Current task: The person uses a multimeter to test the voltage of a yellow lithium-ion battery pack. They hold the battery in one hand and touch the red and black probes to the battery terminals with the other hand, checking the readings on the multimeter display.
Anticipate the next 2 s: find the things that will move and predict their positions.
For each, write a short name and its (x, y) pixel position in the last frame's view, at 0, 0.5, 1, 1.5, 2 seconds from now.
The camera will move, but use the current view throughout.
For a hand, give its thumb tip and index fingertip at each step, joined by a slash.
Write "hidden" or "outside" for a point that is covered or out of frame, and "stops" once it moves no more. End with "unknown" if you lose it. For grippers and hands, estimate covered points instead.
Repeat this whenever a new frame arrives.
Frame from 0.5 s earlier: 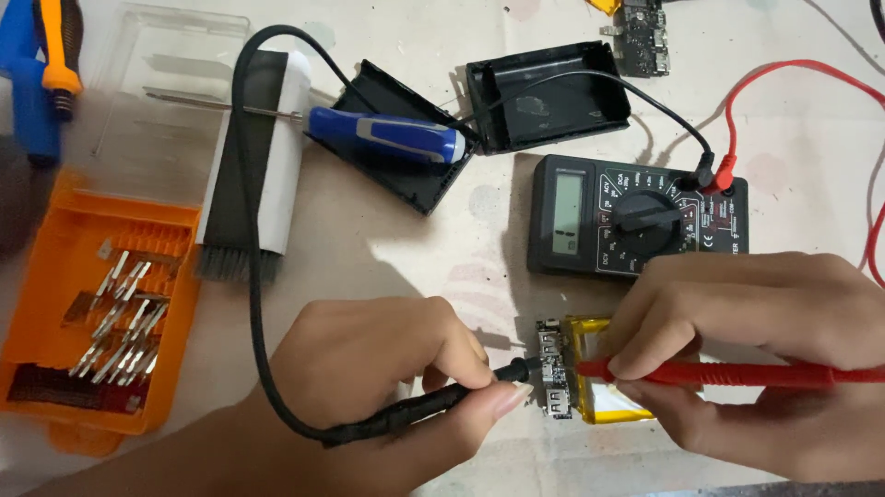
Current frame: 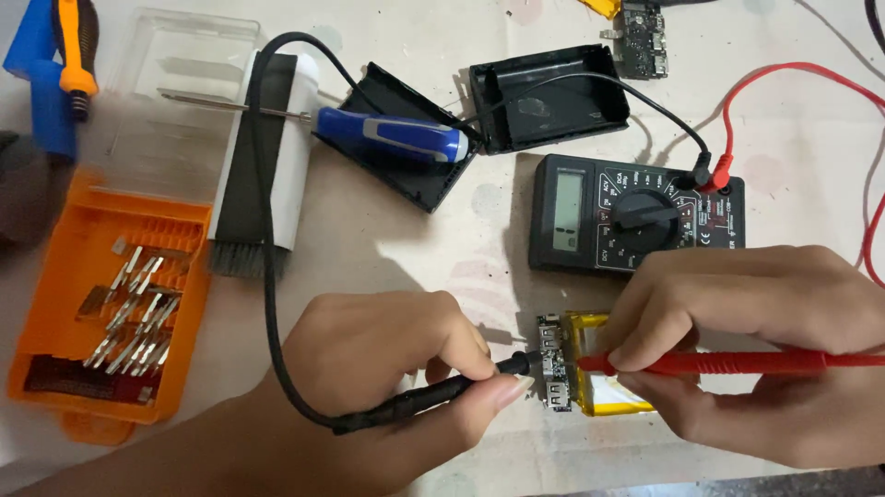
left hand: (513, 381)/(461, 391) (514, 382)/(464, 392) (517, 384)/(468, 393) (518, 391)/(479, 393) (512, 386)/(470, 392)

